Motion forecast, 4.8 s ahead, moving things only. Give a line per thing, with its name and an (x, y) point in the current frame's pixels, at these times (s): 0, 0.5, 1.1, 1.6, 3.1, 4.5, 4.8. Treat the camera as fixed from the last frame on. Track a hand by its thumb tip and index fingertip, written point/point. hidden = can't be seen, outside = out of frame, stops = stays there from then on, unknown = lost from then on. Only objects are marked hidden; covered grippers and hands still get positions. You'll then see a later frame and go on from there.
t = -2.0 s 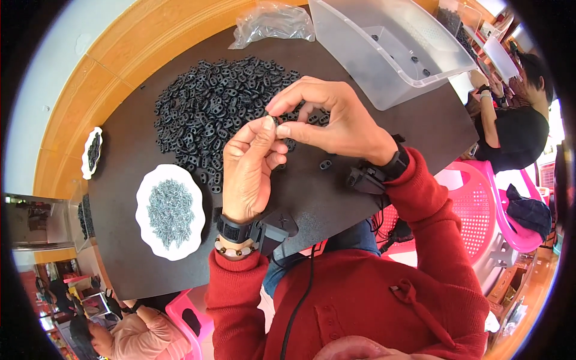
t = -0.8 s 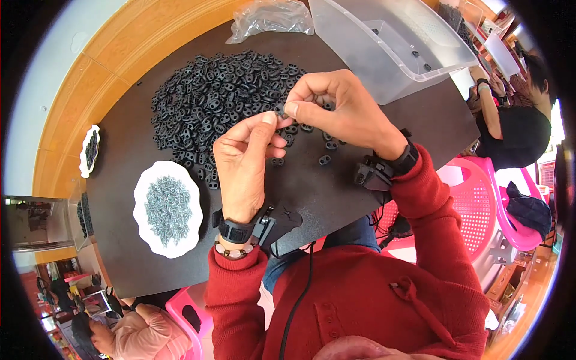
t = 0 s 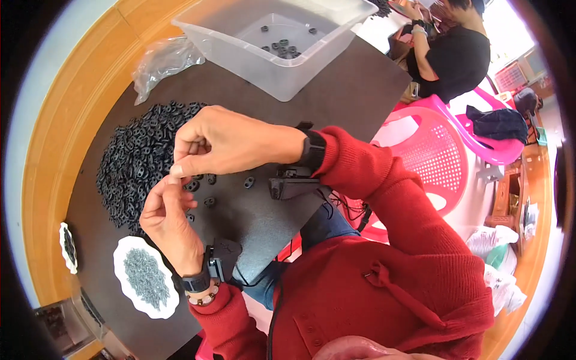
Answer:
left hand: (170, 188)/(177, 184) (159, 211)/(157, 203) (153, 243)/(148, 228) (154, 243)/(148, 227) (159, 221)/(150, 207) (170, 212)/(162, 201) (171, 207)/(167, 198)
right hand: (179, 181)/(187, 178) (183, 172)/(191, 171) (186, 187)/(192, 182) (191, 183)/(197, 178) (167, 196)/(177, 196) (177, 200)/(178, 196) (186, 203)/(188, 193)

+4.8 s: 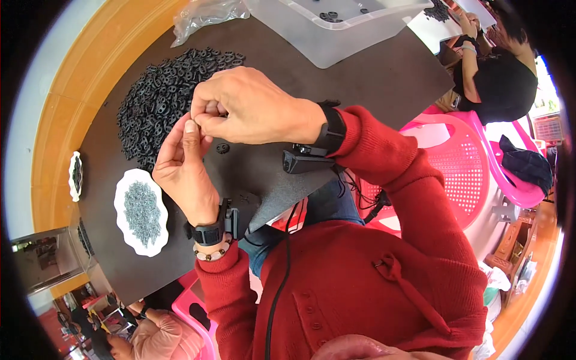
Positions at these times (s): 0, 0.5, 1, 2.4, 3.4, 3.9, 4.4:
left hand: (187, 135)/(186, 127) (154, 154)/(156, 151) (115, 190)/(117, 185) (236, 147)/(243, 141) (146, 106)/(158, 98) (160, 113)/(169, 108) (163, 114)/(168, 107)
right hand: (203, 132)/(207, 124) (205, 117)/(211, 108) (213, 121)/(218, 117) (210, 78)/(211, 71) (154, 80)/(154, 82) (144, 106)/(146, 109) (144, 112)/(145, 115)

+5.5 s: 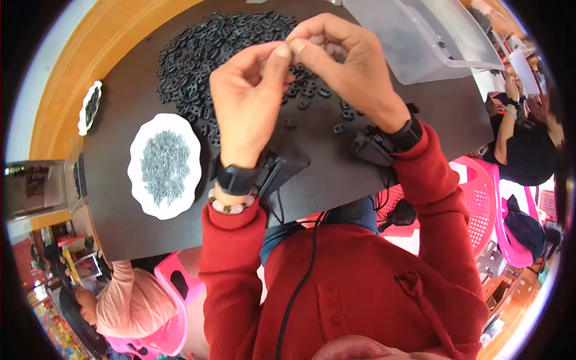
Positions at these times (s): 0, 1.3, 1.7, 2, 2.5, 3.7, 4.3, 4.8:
right hand: (295, 58)/(291, 52) (312, 36)/(304, 33) (311, 38)/(307, 33) (312, 39)/(307, 34) (308, 43)/(306, 38) (307, 44)/(300, 39) (313, 40)/(312, 50) (313, 42)/(312, 52)

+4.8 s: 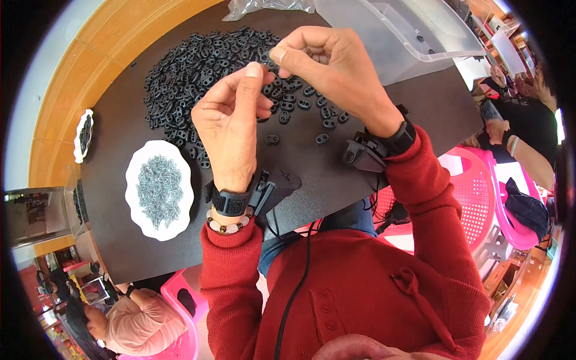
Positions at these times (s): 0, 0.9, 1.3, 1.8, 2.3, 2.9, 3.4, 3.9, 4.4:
black plastic cord-lock plunger: (268, 59) (278, 45) (307, 25) (309, 22) (279, 50) (267, 66) (265, 69) (264, 73) (260, 80)
small metal spring: (264, 67) (270, 53) (299, 32) (300, 28) (271, 60) (260, 77) (258, 78) hidden hidden
black oval two-hole cord-lock housing: hidden hidden hidden (318, 92) (246, 85) (248, 88) stops
left hand: (249, 79)/(261, 79) (253, 80)/(260, 76) (303, 116)/(301, 104) (307, 111)/(304, 103) (238, 102)/(249, 87) (242, 105)/(248, 90) (244, 107)/(250, 95) (251, 108)/(251, 94) (248, 104)/(251, 95)
right hand: (275, 64)/(276, 74) (287, 53)/(287, 62) (279, 20)/(279, 40) (277, 17)/(280, 34) (283, 55)/(283, 67) (276, 72)/(280, 81) (273, 76)/(276, 82) (270, 80)/(274, 84) (265, 89)/(270, 94)

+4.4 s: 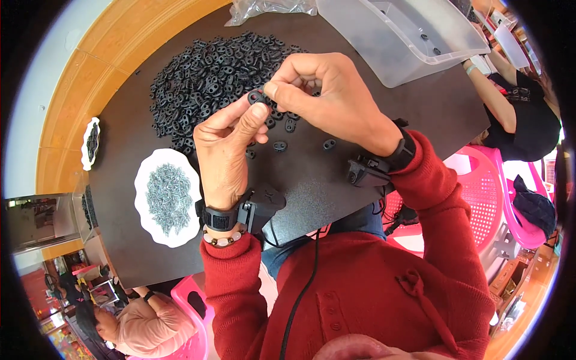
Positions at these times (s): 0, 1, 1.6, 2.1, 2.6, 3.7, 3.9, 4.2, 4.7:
black plastic cord-lock plunger: (265, 91) (256, 92) (262, 90) (269, 84) hidden (240, 80) (238, 92) (240, 91) (244, 90)
small metal spring: hidden hidden hidden hidden hidden (242, 88) (236, 98) (238, 98) (242, 98)
black oval two-hole cord-lock housing: (256, 97) (246, 94) (239, 94) (254, 118) hidden hidden hidden hidden hidden
left hand: (253, 115)/(256, 105) (224, 113)/(243, 96) (224, 112)/(240, 103) (248, 125)/(247, 122) (217, 118)/(229, 114) (217, 119)/(235, 115) (225, 114)/(247, 119) (227, 115)/(240, 114) (231, 114)/(243, 114)
right hand: (270, 100)/(275, 105) (260, 101)/(261, 107) (266, 97)/(272, 103) (274, 91)/(276, 97) (268, 121)/(265, 118) (245, 87)/(247, 88) (243, 101)/(244, 100) (241, 104)/(241, 99) (252, 98)/(247, 92)

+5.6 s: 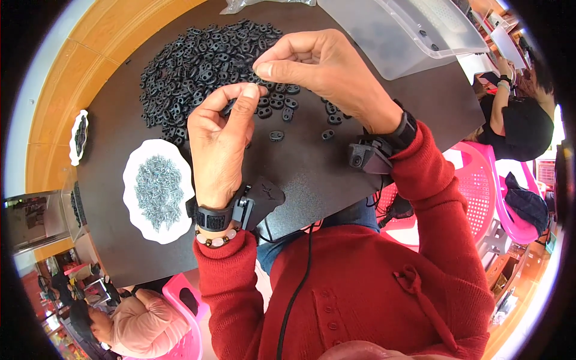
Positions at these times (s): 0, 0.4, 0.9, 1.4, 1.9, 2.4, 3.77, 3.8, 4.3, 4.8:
black plastic cord-lock plunger: (254, 72) (254, 74) (256, 77) (258, 73) (258, 72) (254, 79) (267, 46) (267, 46) (265, 47) (262, 54)
small metal spring: (256, 83) (256, 83) (259, 86) (259, 83) (259, 82) (255, 86) (262, 57) (261, 57) (261, 59) (258, 66)
black oval two-hole cord-lock housing: hidden hidden (232, 109) (232, 112) (231, 110) (229, 111) (243, 79) stops
left hand: (250, 100)/(258, 102) (250, 100)/(258, 102) (254, 101)/(259, 103) (249, 97)/(266, 104) (250, 98)/(263, 103) (251, 102)/(259, 107) (228, 94)/(237, 76) (226, 95)/(236, 78) (225, 96)/(233, 73) (230, 97)/(238, 72)
right hand: (261, 80)/(260, 81) (261, 83)/(261, 83) (262, 87)/(263, 88) (265, 81)/(265, 84) (265, 80)/(265, 82) (261, 88)/(261, 87) (279, 53)/(268, 58) (278, 53)/(267, 59) (275, 52)/(264, 60) (272, 58)/(261, 62)

